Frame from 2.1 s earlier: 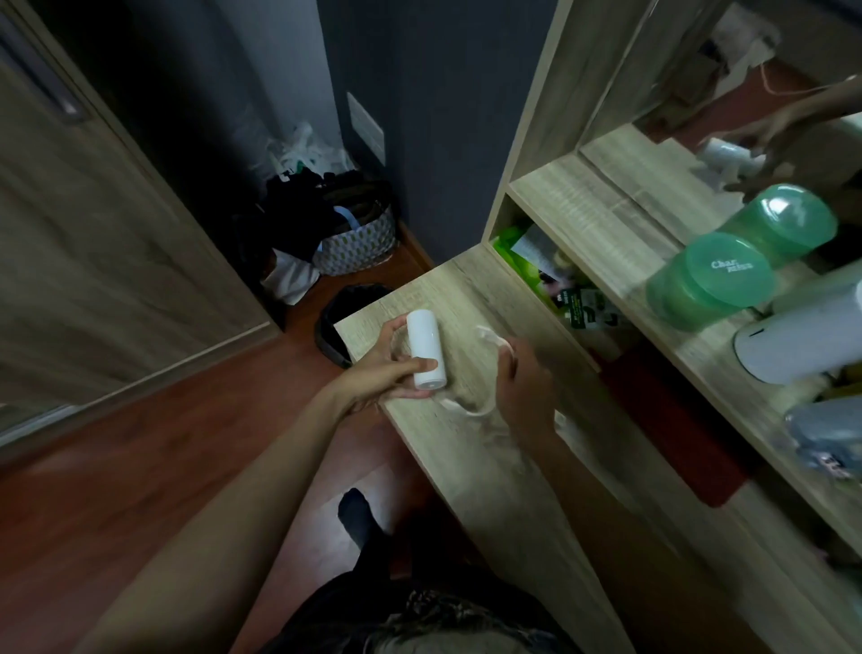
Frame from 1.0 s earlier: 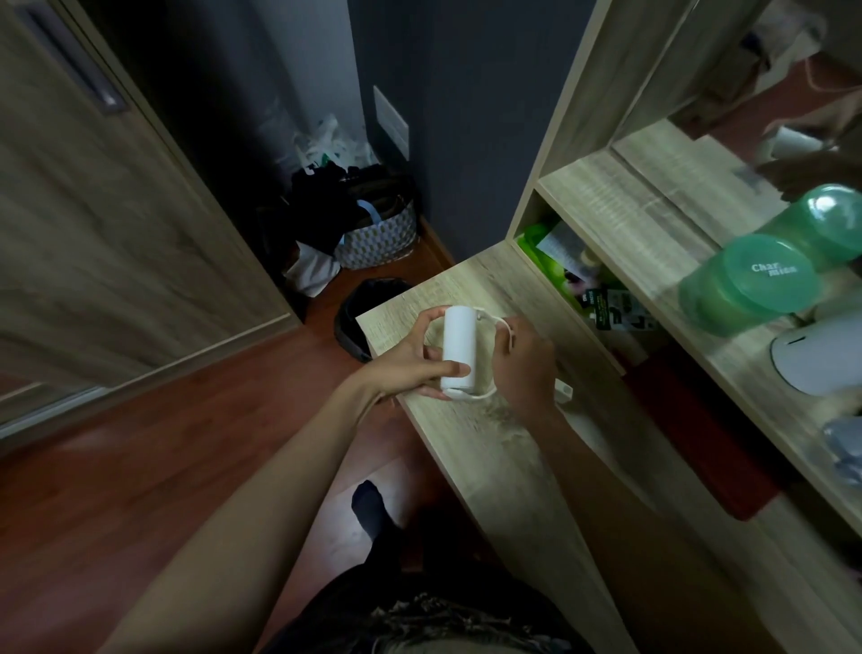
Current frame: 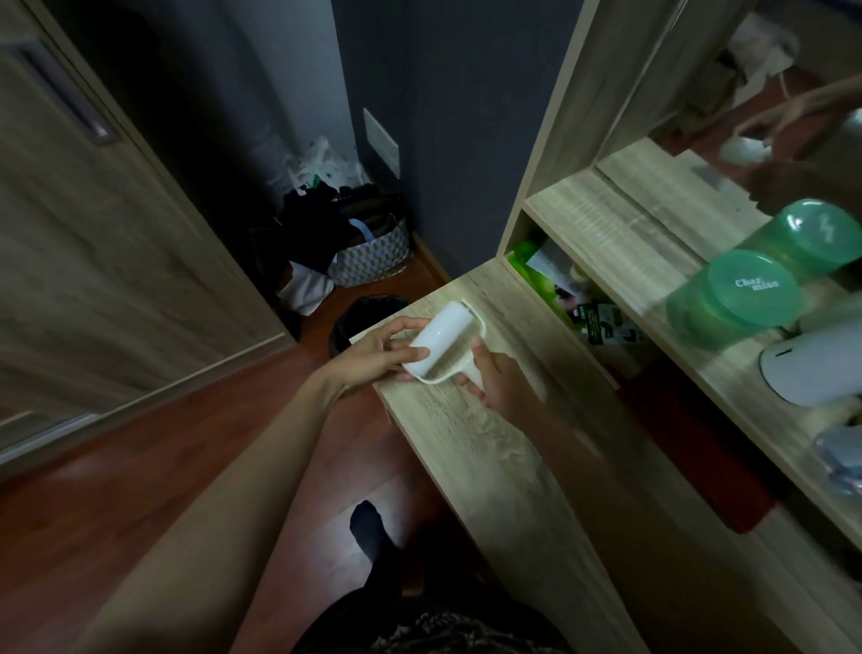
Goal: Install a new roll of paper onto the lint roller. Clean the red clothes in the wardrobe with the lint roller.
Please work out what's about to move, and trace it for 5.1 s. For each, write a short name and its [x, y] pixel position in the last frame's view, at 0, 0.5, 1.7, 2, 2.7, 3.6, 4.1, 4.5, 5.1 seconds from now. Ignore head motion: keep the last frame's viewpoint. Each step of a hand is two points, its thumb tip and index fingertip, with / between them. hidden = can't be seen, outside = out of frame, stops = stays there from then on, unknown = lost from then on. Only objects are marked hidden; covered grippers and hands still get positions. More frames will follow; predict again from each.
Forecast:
white lint paper roll: [439, 338] [439, 338] [447, 311] [389, 261] [108, 73] [80, 30] outside outside outside
white lint roller handle: [469, 365] [466, 366] [460, 355] [406, 308] [131, 130] [103, 80] outside outside outside
wooden sliding wardrobe door: [108, 243] [108, 243] [108, 243] [108, 243] [108, 243] outside outside outside outside
left hand: [429, 355]/[436, 329] [423, 351]/[432, 328] [395, 301]/[401, 299] [300, 263]/[308, 246] [4, 93]/outside [42, 90]/outside outside outside outside
right hand: [471, 341]/[458, 379] [469, 343]/[452, 381] [467, 350]/[458, 392] [413, 303]/[403, 348] [138, 123]/[126, 173] [113, 79]/[96, 118] [7, 98]/outside outside outside

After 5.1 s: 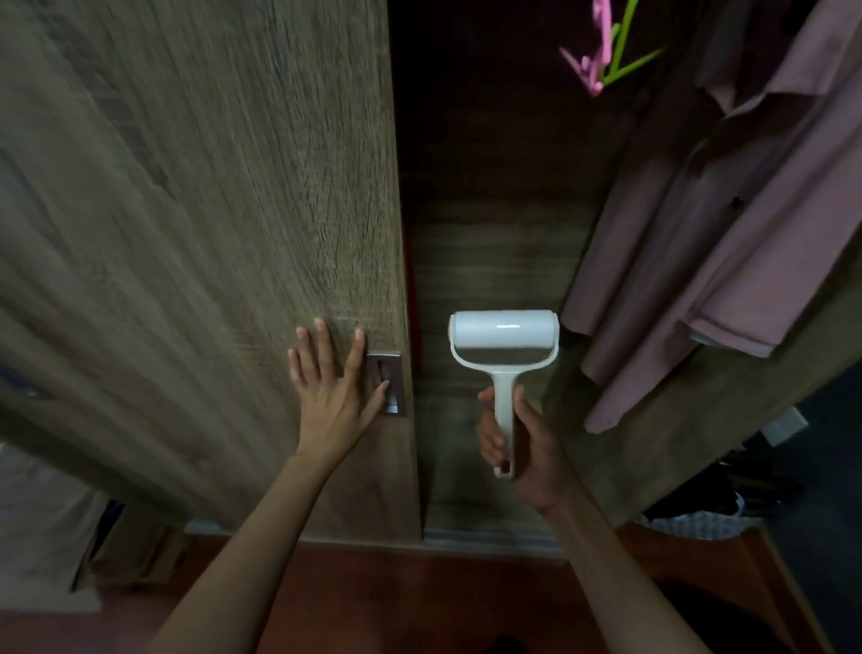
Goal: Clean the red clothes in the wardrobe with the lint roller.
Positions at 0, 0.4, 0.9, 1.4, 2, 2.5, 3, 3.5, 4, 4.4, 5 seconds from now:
white lint paper roll: [504, 329] [455, 310] [423, 312] [434, 308] [481, 302] [383, 240] [172, 70] [198, 157] [210, 252] [209, 227] [257, 75]
white lint roller handle: [504, 382] [464, 363] [435, 367] [445, 364] [487, 360] [398, 308] [231, 169] [242, 239] [251, 314] [245, 295] [294, 167]
wooden sliding wardrobe door: [222, 276] [143, 270] [74, 273] outside stops
red polo shirt with yellow trim: [411, 290] [411, 290] [411, 290] [411, 290] [411, 290] [284, 212] [215, 202] [207, 204] [196, 179] [191, 165] [175, 192]
left hand: [384, 382]/[356, 325] [331, 379]/[291, 321] [288, 376]/[239, 318] [301, 364]/[269, 315] [353, 291]/[336, 247] [223, 280]/[180, 213] [11, 235]/outside outside [5, 245]/outside [5, 237]/outside outside
right hand: [512, 386]/[474, 400] [473, 368]/[436, 387] [444, 372]/[405, 388] [452, 369]/[414, 383] [494, 367]/[455, 377] [403, 313]/[363, 333] [244, 163]/[195, 213] [250, 239]/[211, 283] [256, 303]/[224, 341] [250, 291]/[217, 329] [273, 177]/[247, 203]

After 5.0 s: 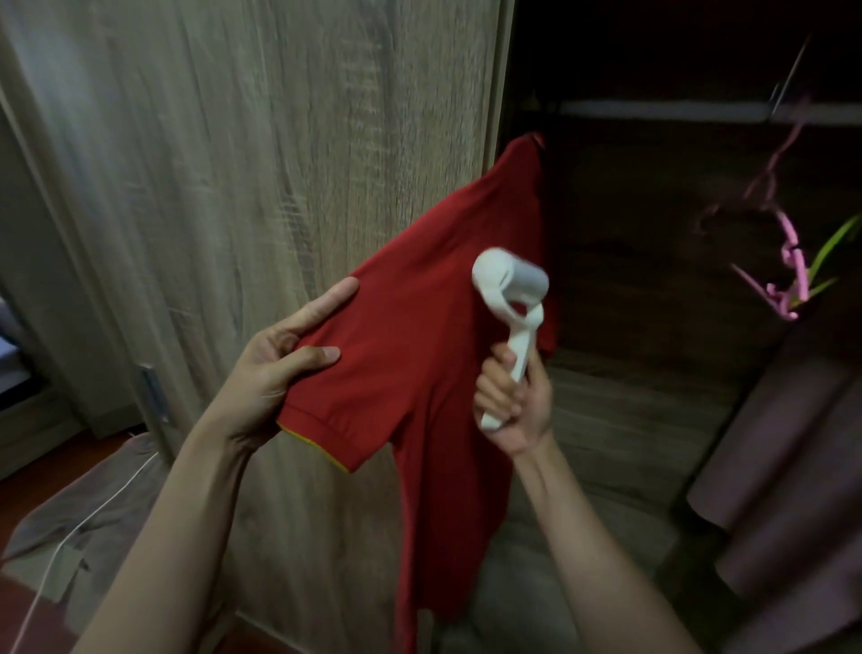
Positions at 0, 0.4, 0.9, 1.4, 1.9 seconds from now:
white lint paper roll: [513, 276] [515, 277] [502, 338] [497, 376] [495, 370]
white lint roller handle: [520, 337] [521, 333] [512, 384] [507, 423] [497, 429]
red polo shirt with yellow trim: [442, 344] [445, 345] [449, 348] [457, 356] [461, 346]
left hand: [344, 359]/[365, 292] [344, 360]/[366, 293] [353, 373]/[375, 302] [357, 384]/[371, 308] [355, 390]/[371, 311]
right hand: [498, 339]/[480, 357] [504, 334]/[486, 351] [497, 385]/[483, 402] [495, 424]/[476, 442] [487, 422]/[467, 457]

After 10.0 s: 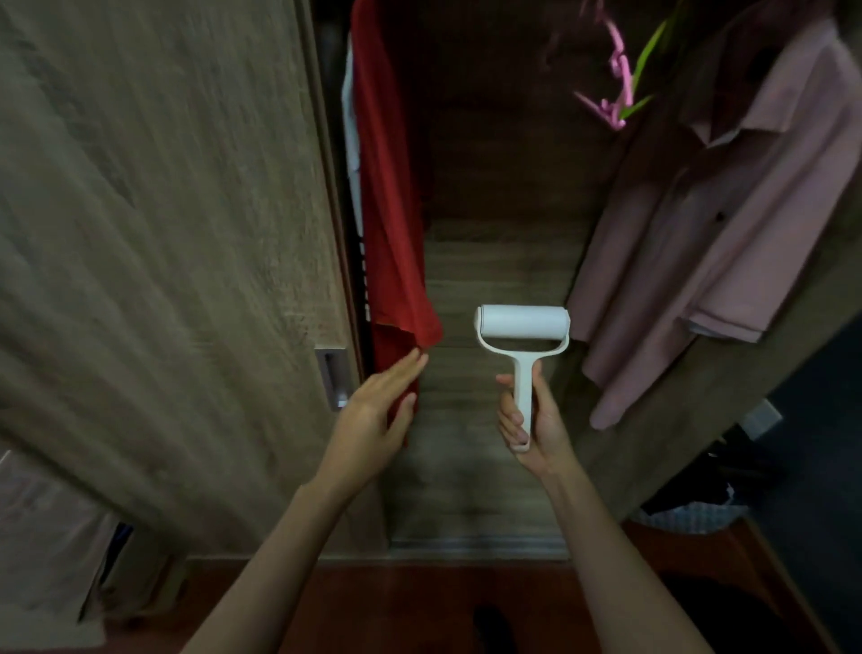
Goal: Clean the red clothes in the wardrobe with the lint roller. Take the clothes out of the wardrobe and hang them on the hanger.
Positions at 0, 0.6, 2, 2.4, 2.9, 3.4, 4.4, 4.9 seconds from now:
white lint paper roll: [523, 322] outside outside outside outside hidden hidden hidden
white lint roller handle: [524, 367] outside outside outside outside hidden hidden hidden
left hand: [414, 393]/[423, 353] [673, 515]/[696, 495] outside outside outside [679, 379]/[692, 343] outside outside
right hand: [530, 364]/[492, 379] [852, 588]/[777, 575] outside outside outside [814, 404]/[819, 376] outside outside

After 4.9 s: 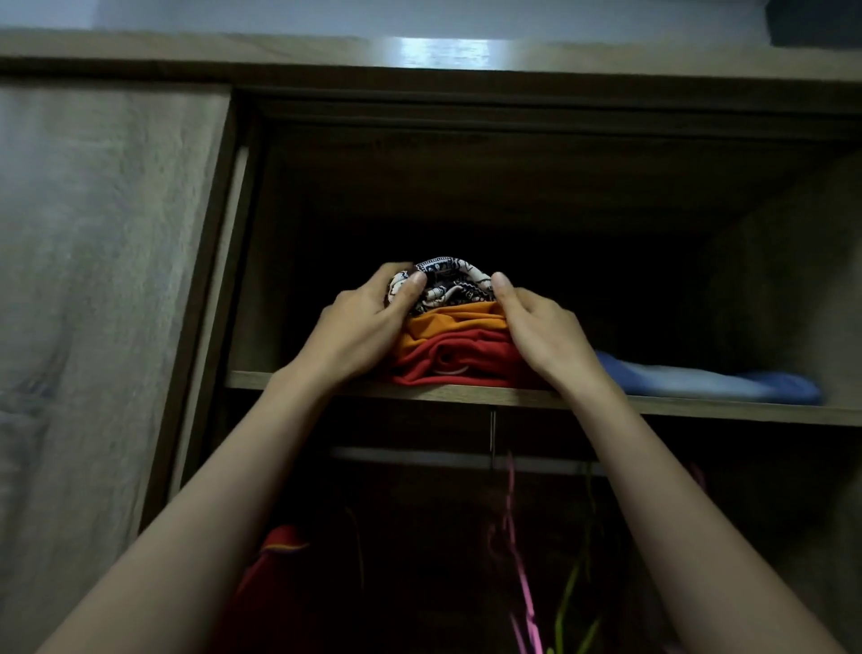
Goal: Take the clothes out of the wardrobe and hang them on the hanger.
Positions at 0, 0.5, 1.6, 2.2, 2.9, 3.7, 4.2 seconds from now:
black-and-white patterned garment: [444, 283] [454, 286] [460, 302] [452, 307] [445, 322] [456, 310] [436, 342]
left hand: [420, 276]/[418, 263] [435, 316]/[443, 264] [427, 259]/[440, 286] [440, 311]/[431, 279] [446, 305]/[400, 281] [481, 306]/[454, 241] [457, 381]/[400, 242]
right hand: [497, 276]/[488, 305] [471, 301]/[474, 295] [544, 271]/[493, 295] [477, 304]/[498, 261] [471, 297]/[506, 292] [523, 291]/[499, 294] [514, 298]/[516, 293]

